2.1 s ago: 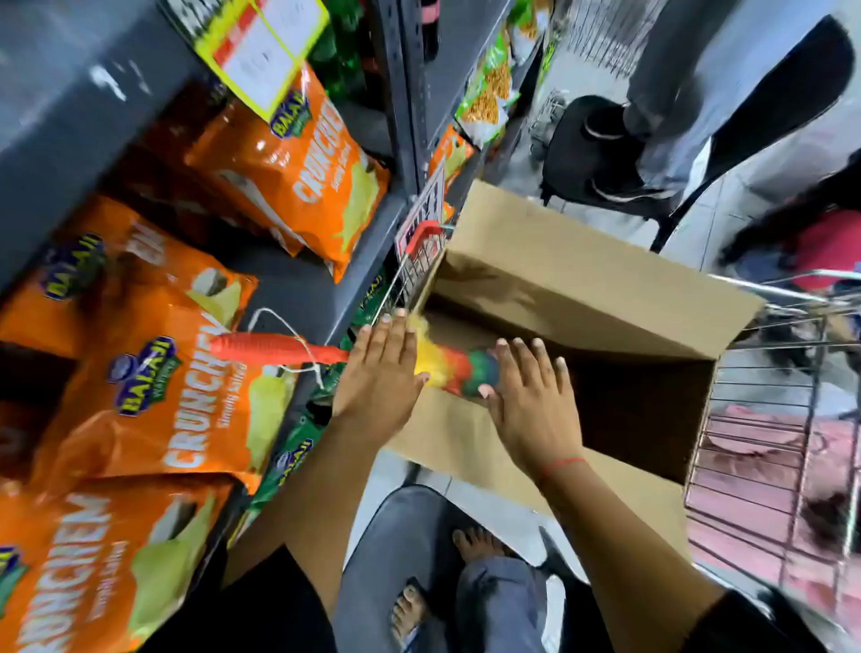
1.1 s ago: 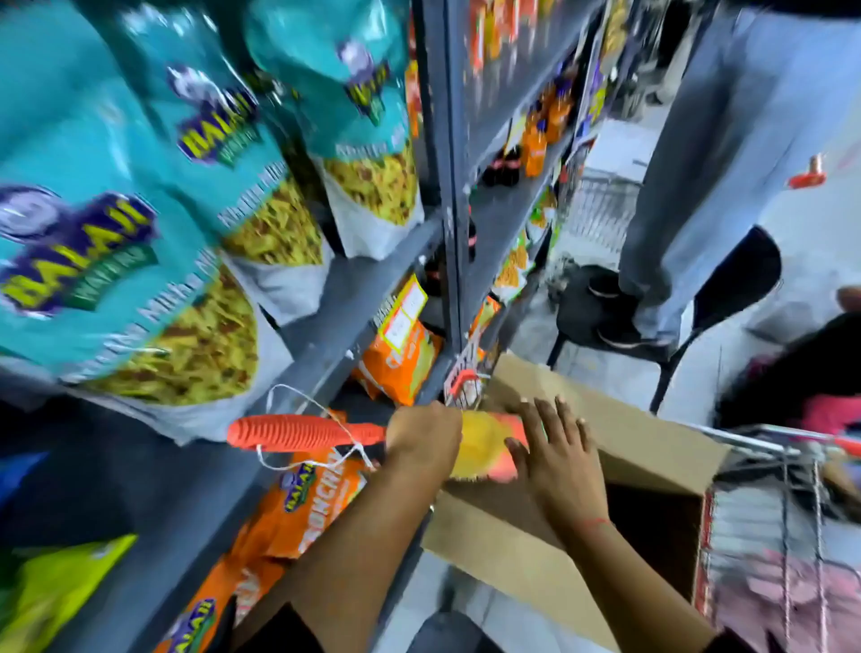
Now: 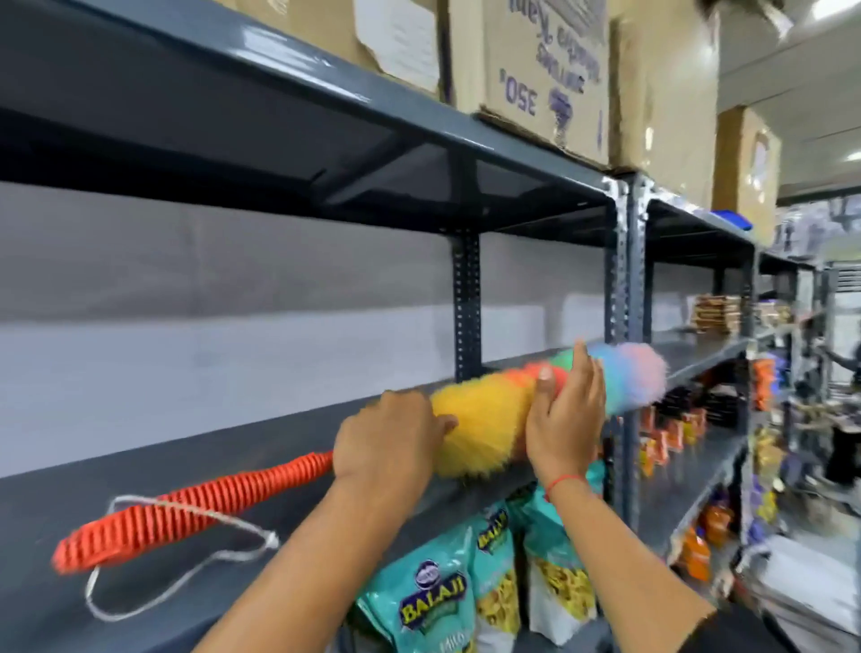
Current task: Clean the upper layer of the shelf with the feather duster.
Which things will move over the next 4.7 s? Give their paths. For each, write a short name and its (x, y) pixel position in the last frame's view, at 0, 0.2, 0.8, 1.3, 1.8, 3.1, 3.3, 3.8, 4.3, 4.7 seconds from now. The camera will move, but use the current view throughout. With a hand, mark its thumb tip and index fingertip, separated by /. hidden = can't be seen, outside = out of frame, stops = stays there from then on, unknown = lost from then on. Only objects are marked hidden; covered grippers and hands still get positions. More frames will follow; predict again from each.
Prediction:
rainbow feather duster with red handle: (451, 428) (433, 434) (382, 452) (349, 434) (334, 452) outside outside outside hidden hidden
left hand: (459, 413)/(415, 410) (443, 414)/(397, 430) (381, 437)/(353, 460) (344, 428)/(313, 445) (322, 456)/(306, 465) outside outside unknown
right hand: (548, 367)/(574, 345) (525, 372)/(555, 352) (492, 376)/(517, 354) (470, 387)/(494, 353) (473, 402)/(495, 362) (207, 493)/(275, 414) (207, 495)/(272, 415) outside outside unknown

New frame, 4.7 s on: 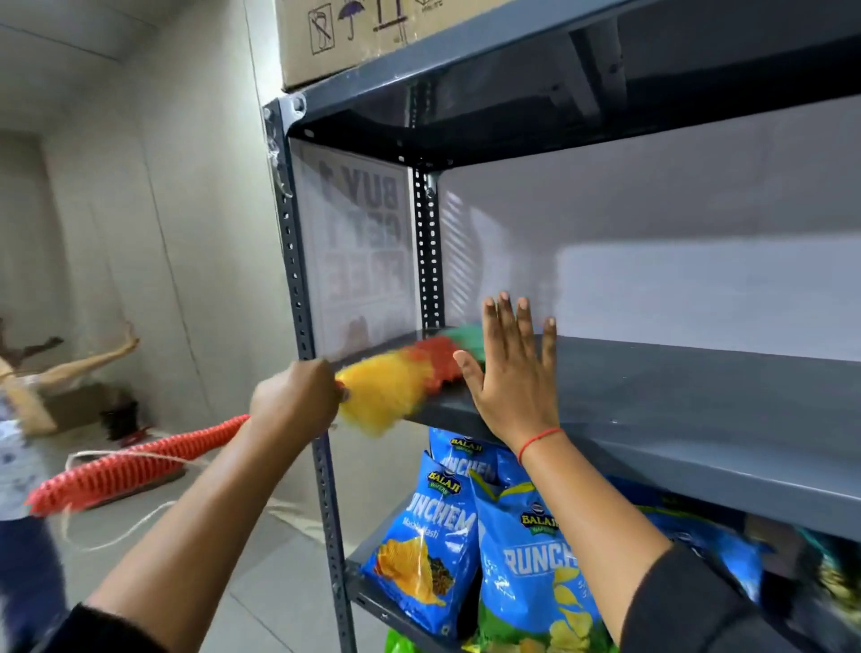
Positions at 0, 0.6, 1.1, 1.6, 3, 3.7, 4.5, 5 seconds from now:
rainbow feather duster with red handle: (354, 390) (342, 367) (297, 382) (302, 357) (396, 361) (579, 364) outside outside
left hand: (346, 383)/(328, 387) (324, 364)/(307, 374) (287, 372)/(268, 381) (291, 362)/(283, 366) (387, 360)/(382, 359) (568, 360)/(559, 362) outside outside
right hand: (461, 340)/(495, 297) (465, 339)/(501, 300) (466, 338)/(501, 301) (464, 344)/(499, 305) (557, 330)/(613, 292) outside outside outside

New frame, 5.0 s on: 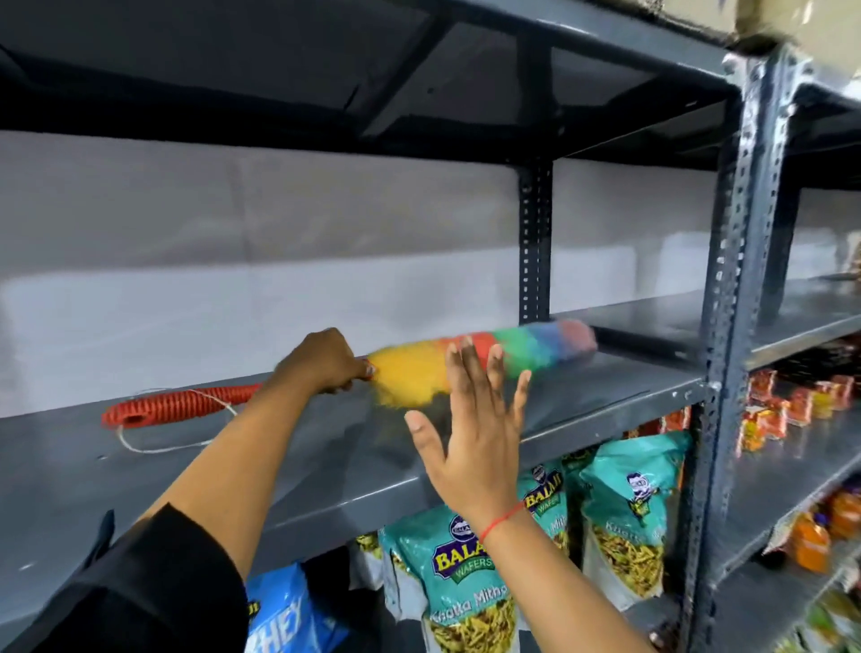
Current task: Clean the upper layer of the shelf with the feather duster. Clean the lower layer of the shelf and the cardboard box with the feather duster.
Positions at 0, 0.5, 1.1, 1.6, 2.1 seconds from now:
rainbow feather duster with red handle: (385, 372) (385, 371) (560, 610) outside outside
left hand: (372, 367)/(350, 381) (375, 369)/(365, 373) (559, 608)/(531, 558) outside outside
right hand: (416, 395)/(457, 336) (456, 387)/(513, 325) (722, 587)/(790, 542) outside outside

